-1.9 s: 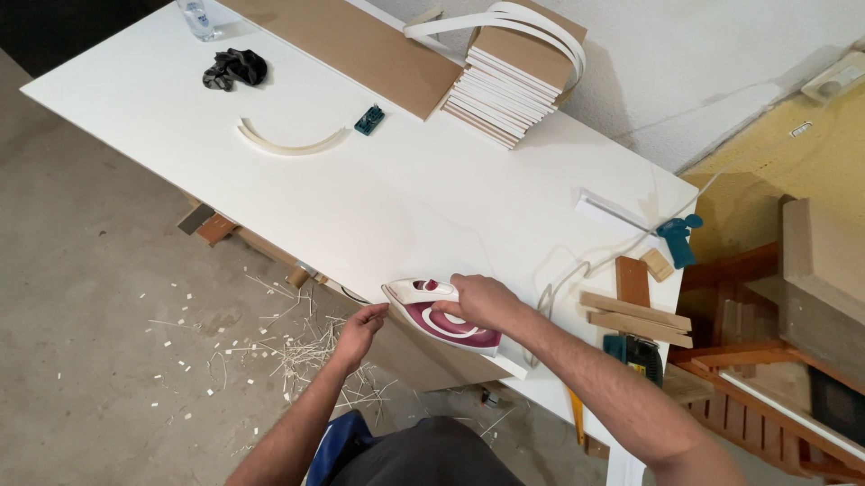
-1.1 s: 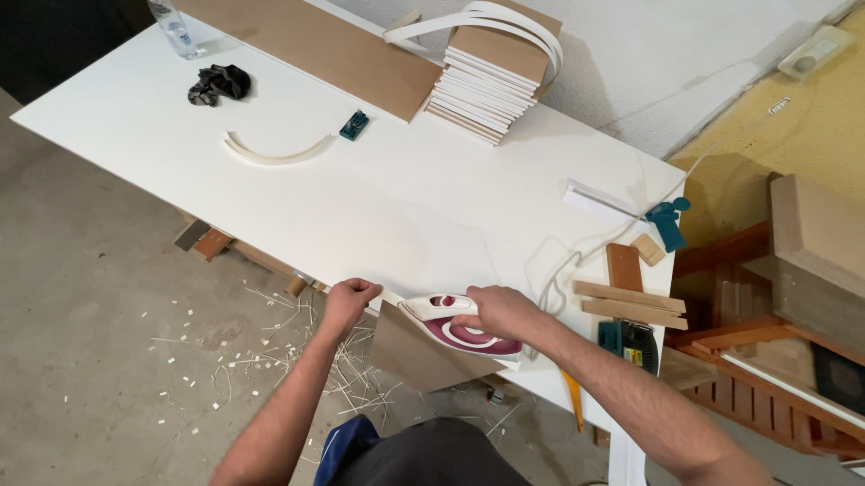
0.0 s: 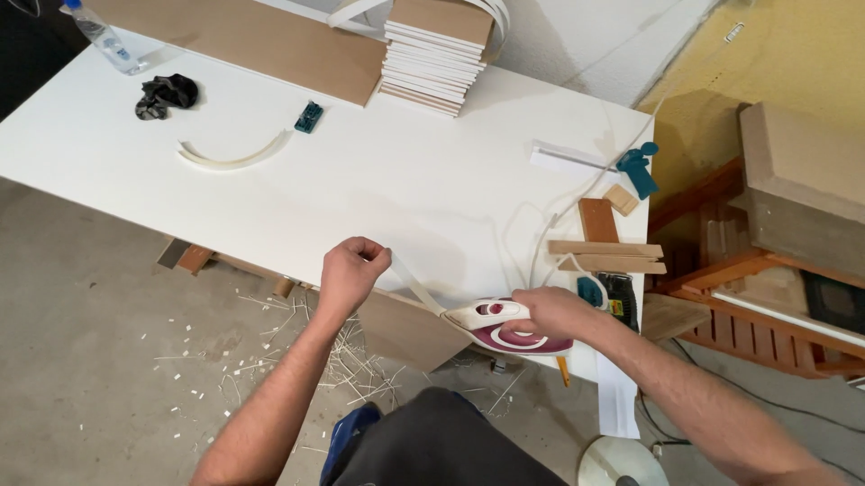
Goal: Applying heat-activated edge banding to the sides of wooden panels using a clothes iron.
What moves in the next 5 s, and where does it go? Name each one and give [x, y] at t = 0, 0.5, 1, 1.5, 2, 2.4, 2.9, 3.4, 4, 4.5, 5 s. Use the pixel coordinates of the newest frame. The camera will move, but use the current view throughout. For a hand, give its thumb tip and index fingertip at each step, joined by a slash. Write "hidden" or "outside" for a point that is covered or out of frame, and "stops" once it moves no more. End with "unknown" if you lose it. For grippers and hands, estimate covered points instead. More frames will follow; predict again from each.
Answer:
white and purple clothes iron: [507, 325] [537, 239] [488, 213] [491, 237] stops
white edge banding strip: [422, 293] [482, 283] [436, 243] [373, 313] [424, 288] [389, 288] [333, 307] [384, 330] [371, 319] [370, 295] [327, 283]
left hand: [387, 255]/[384, 259] [440, 257]/[436, 260] [319, 279]/[320, 276] [350, 376]/[342, 356] [347, 315]/[347, 303] [331, 301]/[335, 288] [312, 303]/[318, 287] [303, 297]/[324, 270] [361, 305]/[367, 289] [368, 292]/[376, 279] [325, 275]/[303, 253]
right hand: [505, 330]/[522, 318] [535, 254]/[550, 249] [492, 229]/[507, 233] [494, 264]/[510, 260] [512, 291]/[486, 270] [496, 279]/[499, 267] [379, 331]/[380, 296] [382, 317]/[379, 307] [375, 335]/[373, 310] [390, 328]/[399, 313] [407, 315]/[404, 307]

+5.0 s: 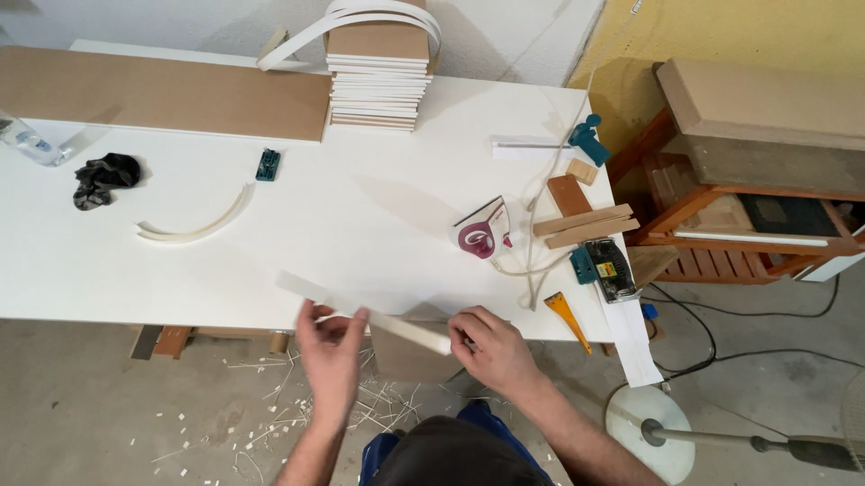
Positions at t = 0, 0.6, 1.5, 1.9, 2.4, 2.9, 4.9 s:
white edge banding strip: [383, 321] [411, 320] [432, 321] [414, 332] [411, 338] [426, 333] [720, 150]
left hand: [361, 315]/[329, 299] [381, 315]/[366, 290] [338, 315]/[354, 311] [385, 335]/[402, 327] [405, 348]/[409, 326] [406, 352]/[415, 328] unknown
right hand: [452, 330]/[448, 322] [384, 333]/[386, 313] [439, 314]/[436, 307] [433, 329]/[421, 294] [430, 333]/[427, 293] [444, 314]/[438, 311] [672, 216]/[670, 230]

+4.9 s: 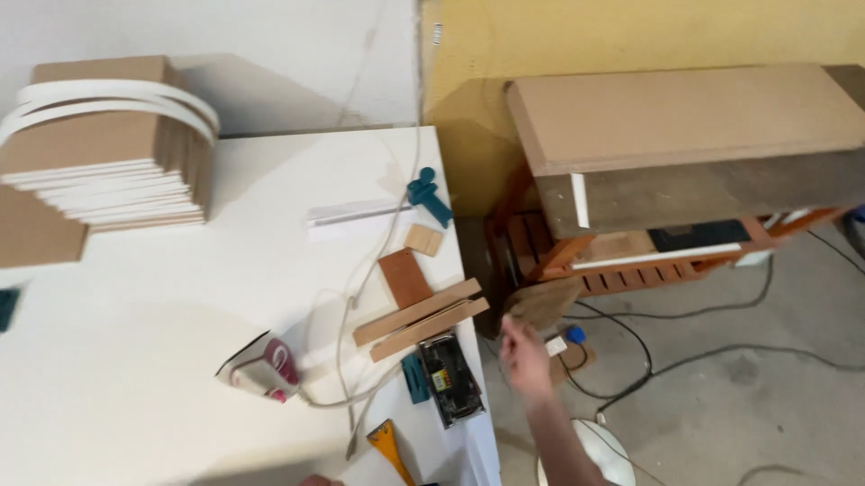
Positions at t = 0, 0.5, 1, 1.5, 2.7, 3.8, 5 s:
right hand: [510, 316]/[508, 335] outside outside outside outside outside outside

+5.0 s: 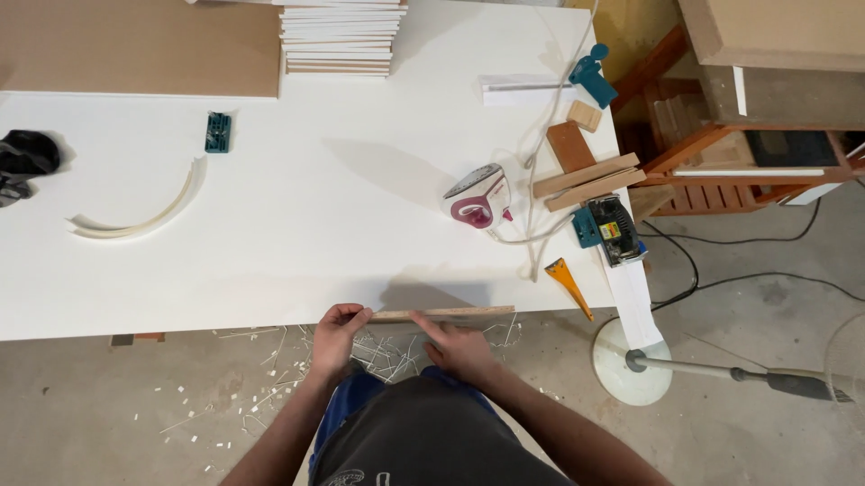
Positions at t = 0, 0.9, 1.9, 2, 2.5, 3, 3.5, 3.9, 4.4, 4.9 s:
white edge banding strip: [150, 220] [150, 220] [149, 221] [151, 216] [160, 207] [281, 230] [452, 361] [453, 314] [444, 316] [443, 319]
left hand: [371, 310]/[364, 308] [359, 309]/[359, 309] [183, 224]/[183, 217] [163, 219]/[166, 215] [160, 214]/[162, 217] [262, 265]/[267, 255] [441, 368]/[437, 364] [374, 321]/[369, 310] [365, 312]/[363, 307] [366, 314]/[364, 308]
right hand: [427, 344]/[411, 309] [519, 325]/[509, 304] [508, 321]/[513, 308] [509, 321]/[513, 305] [520, 314]/[524, 307] [536, 305]/[538, 309] [509, 350]/[504, 351] [514, 308]/[510, 304] stops

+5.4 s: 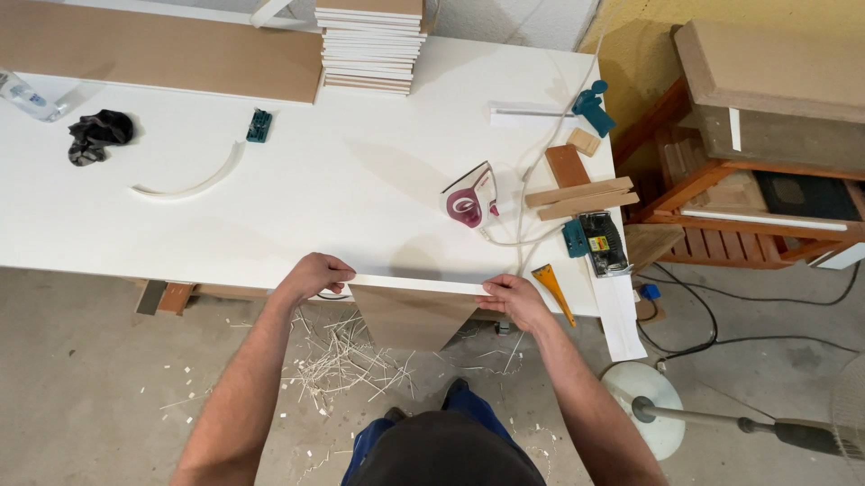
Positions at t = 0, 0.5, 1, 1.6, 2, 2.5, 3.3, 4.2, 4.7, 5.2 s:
left hand: [349, 277]/[350, 274] [359, 281]/[369, 280] [393, 307]/[400, 282] [361, 295]/[368, 274] [399, 307]/[410, 281] [422, 305]/[433, 281] [411, 307]/[423, 280] [412, 306]/[422, 281] [415, 304]/[423, 280] [422, 283]/[418, 280]
right hand: [482, 285]/[483, 284] [479, 287]/[468, 286] [411, 313]/[405, 278] [471, 314]/[464, 282] [473, 315]/[471, 281] [473, 316]/[470, 282] [448, 318]/[444, 283] [489, 287]/[491, 286] [478, 267]/[481, 271] [483, 260]/[478, 258]

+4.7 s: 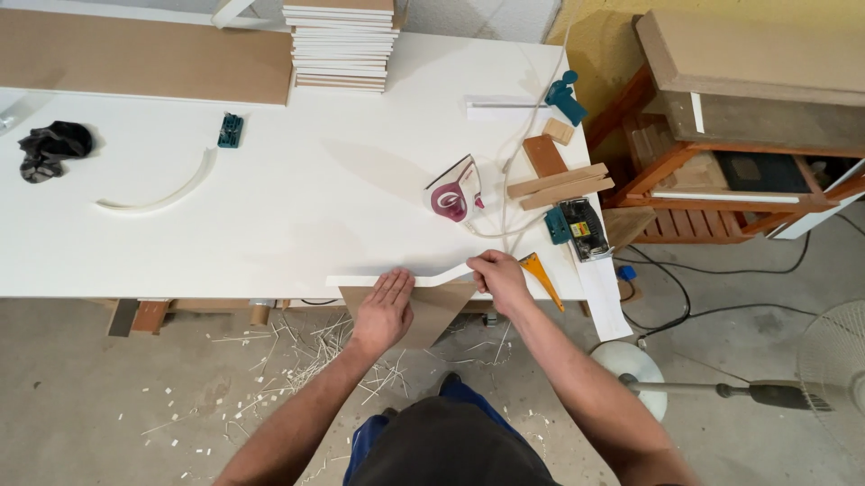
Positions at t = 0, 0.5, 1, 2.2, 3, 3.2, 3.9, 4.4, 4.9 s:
left hand: [406, 302]/[413, 278] [413, 281]/[408, 278] [408, 278]/[405, 276] [409, 279]/[405, 277] [416, 284]/[410, 279] [419, 289]/[416, 279] [412, 294]/[414, 278] [437, 302]/[442, 279] [356, 300]/[358, 277]
right hand: [468, 260]/[471, 265] [473, 253]/[468, 252] [430, 299]/[423, 281] [422, 311]/[419, 286] [491, 292]/[493, 272] [483, 284]/[482, 278] [489, 303]/[503, 272] [467, 278]/[477, 280] [470, 280]/[479, 280]

